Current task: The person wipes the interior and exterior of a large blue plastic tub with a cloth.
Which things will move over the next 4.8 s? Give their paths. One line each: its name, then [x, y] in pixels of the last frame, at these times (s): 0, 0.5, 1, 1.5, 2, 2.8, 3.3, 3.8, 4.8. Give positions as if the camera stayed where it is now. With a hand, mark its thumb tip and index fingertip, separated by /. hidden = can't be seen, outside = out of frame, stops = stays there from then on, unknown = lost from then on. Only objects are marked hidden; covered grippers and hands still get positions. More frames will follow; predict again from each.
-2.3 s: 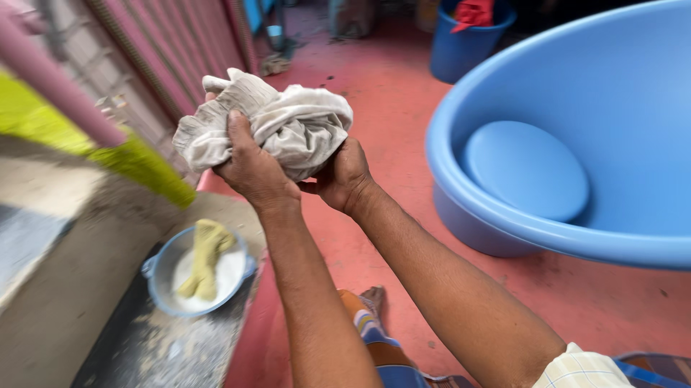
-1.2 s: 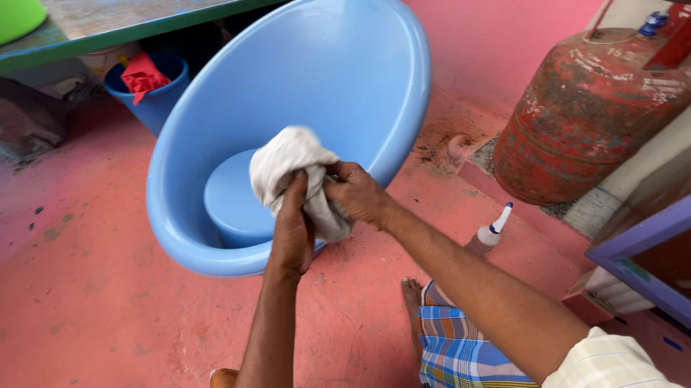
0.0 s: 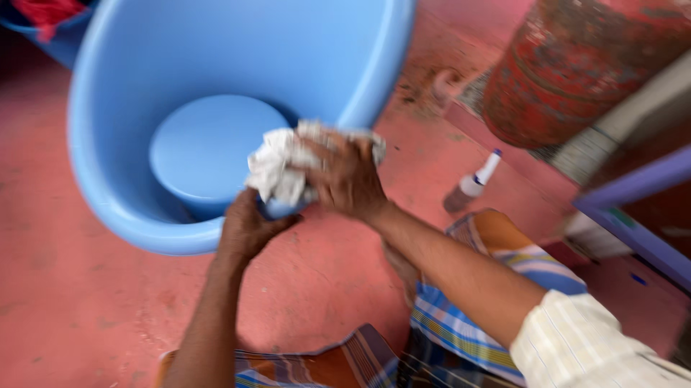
grey-white cloth: [297, 162] [309, 147] [320, 153] [311, 167] [301, 146] [272, 130] [287, 128] [310, 148] [363, 143]
left hand: [298, 217]/[269, 178] [310, 216]/[269, 167] [306, 222]/[251, 161] [271, 172]/[272, 163] [267, 145]/[251, 123] [212, 125]/[227, 106] [202, 120]/[192, 120] [247, 134]/[261, 131] [396, 125]/[366, 51]
right hand: [310, 171]/[293, 164] [317, 169]/[314, 144] [323, 173]/[309, 163] [304, 196]/[295, 184] [327, 93]/[308, 91] [327, 79]/[312, 76] [369, 48]/[344, 58] [349, 63]/[325, 73] [384, 106]/[363, 97]

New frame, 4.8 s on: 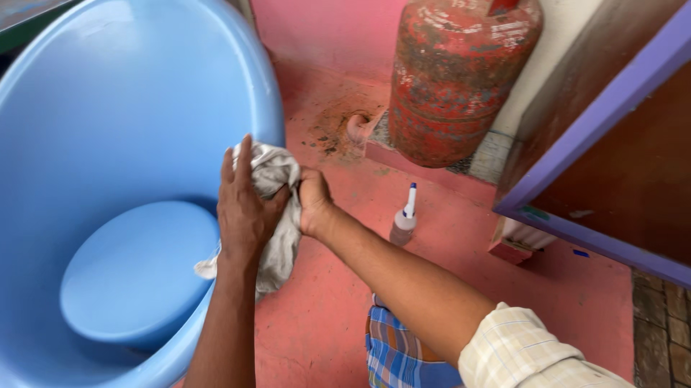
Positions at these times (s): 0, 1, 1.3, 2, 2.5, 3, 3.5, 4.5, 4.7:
grey-white cloth: [270, 216] [228, 304] [266, 226] [238, 304] [215, 332] [256, 276] [219, 309] [165, 337] [222, 314]
large blue plastic tub: [135, 194] [147, 184] [146, 184] [152, 184] [155, 174] [152, 187] [152, 202] [153, 201] [171, 197]
left hand: [292, 194]/[238, 138] [264, 277]/[216, 250] [290, 194]/[245, 153] [264, 299]/[225, 278] [236, 332]/[198, 309] [275, 277]/[248, 249] [239, 319]/[204, 290] [212, 332]/[192, 300] [256, 303]/[237, 275]
right hand: [283, 173]/[261, 171] [282, 147]/[269, 160] [286, 144]/[273, 162] [284, 239]/[269, 243] [300, 200]/[282, 217] [303, 209]/[297, 213] [298, 225]/[287, 232] [308, 215]/[300, 221] [307, 243]/[312, 241]

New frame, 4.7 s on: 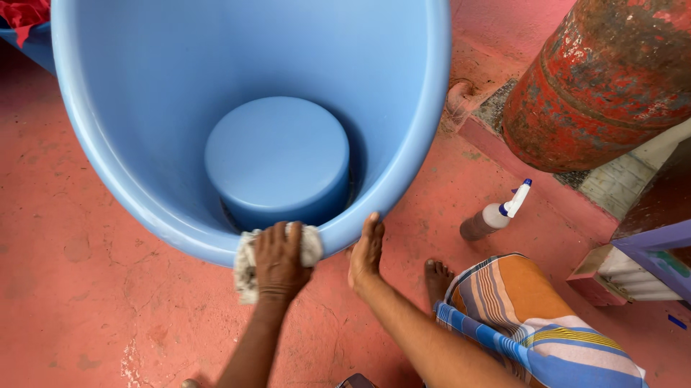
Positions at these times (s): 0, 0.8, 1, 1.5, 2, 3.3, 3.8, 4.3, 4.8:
grey-white cloth: [270, 257] [235, 245] [229, 243] [262, 241] [258, 245] [190, 232] [235, 247] [232, 243] [185, 267]
large blue plastic tub: [254, 119] [263, 142] [278, 140] [301, 147] [339, 151] [277, 98] [279, 104] [343, 145] [321, 138]
left hand: [304, 257]/[295, 223] [256, 261]/[259, 226] [261, 253]/[262, 221] [324, 249]/[324, 214] [273, 265]/[265, 231] [219, 259]/[230, 213] [317, 254]/[306, 218] [260, 243]/[233, 224] [223, 238]/[192, 225]
right hand: [378, 212]/[376, 212] [375, 211]/[351, 218] [374, 209]/[352, 213] [380, 207]/[351, 215] [380, 207]/[350, 221] [322, 215]/[339, 218] [326, 213]/[342, 225] [327, 223]/[339, 237] [324, 219]/[339, 235]

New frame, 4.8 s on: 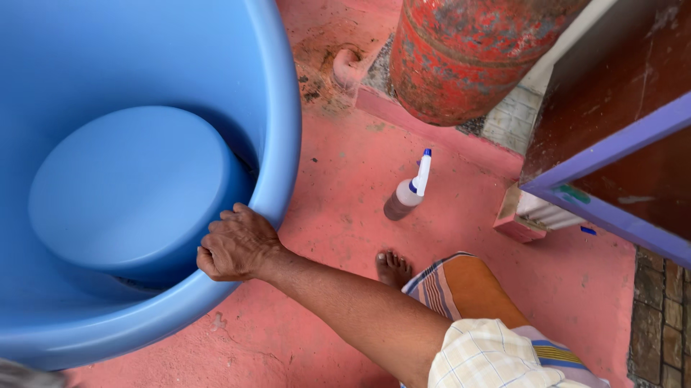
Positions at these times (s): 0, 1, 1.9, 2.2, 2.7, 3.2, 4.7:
grey-white cloth: [27, 377] [33, 336] [145, 292] [159, 274] [120, 320] [171, 280] outside
large blue plastic tub: [138, 167] [54, 168] outside outside [1, 171] [8, 296] outside
left hand: [80, 317]/[20, 321] [127, 274]/[99, 272] [40, 282]/[85, 250] outside outside/[25, 321] outside/[6, 358] outside
right hand: [209, 250]/[234, 261] [204, 242]/[231, 250] [123, 281]/[119, 225] [146, 279]/[154, 260] [133, 336]/[122, 304] [156, 302]/[172, 267] outside

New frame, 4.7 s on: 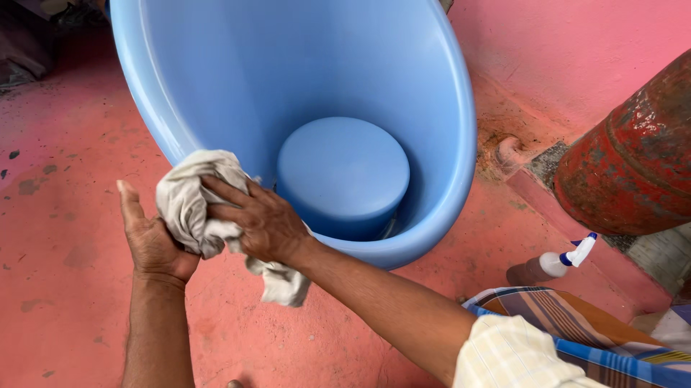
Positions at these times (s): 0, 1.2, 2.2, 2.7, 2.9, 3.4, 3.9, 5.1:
grey-white cloth: [216, 210] [223, 212] [279, 252] [202, 213] [229, 200] [182, 200] [247, 223] [260, 255]
large blue plastic tub: [302, 124] [335, 120] [325, 113] [336, 126] [328, 123] [334, 131] [313, 148] [332, 138]
left hand: [123, 183]/[202, 177] [203, 253]/[260, 242] [87, 191]/[196, 183] [61, 213]/[192, 189] [73, 203]/[192, 179] [20, 201]/[164, 163] [88, 202]/[154, 170] [147, 198]/[121, 186]
right hand: [242, 234]/[212, 208] [233, 237]/[227, 196] [291, 275]/[280, 249] [235, 259]/[214, 208] [237, 246]/[222, 206] [206, 245]/[195, 188] [217, 208]/[240, 204] [246, 208]/[266, 241]

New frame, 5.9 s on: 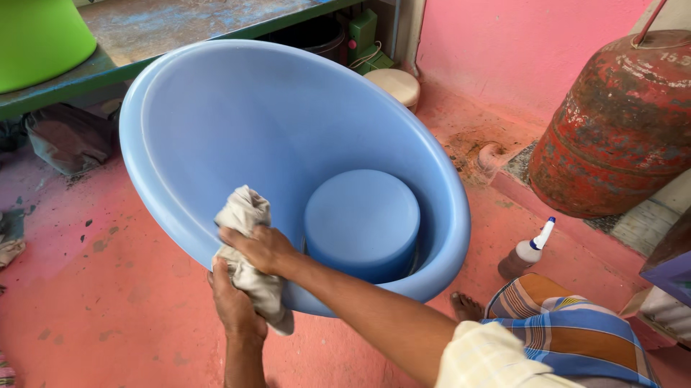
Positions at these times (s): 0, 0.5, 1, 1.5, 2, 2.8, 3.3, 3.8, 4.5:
grey-white cloth: [250, 250] [254, 247] [294, 274] [282, 287] [321, 308] [301, 292] [282, 277] [295, 266] [324, 284]
large blue plastic tub: [294, 178] [305, 167] [306, 171] [285, 161] [276, 163] [287, 162] [285, 171] [301, 178] [291, 175]
left hand: [219, 270]/[226, 258] [220, 264]/[237, 241] [262, 280]/[265, 265] [233, 274]/[243, 267] [220, 280]/[235, 271] [269, 300]/[283, 292] [281, 302]/[289, 293] [282, 286]/[281, 287] [281, 297]/[295, 290]
right hand: [222, 238]/[252, 265] [240, 240]/[263, 269] [268, 246]/[281, 267] [257, 253]/[278, 286] [299, 275]/[306, 283] [280, 275]/[298, 291] [269, 279]/[291, 296] [292, 277]/[307, 282] [315, 284]/[334, 290]

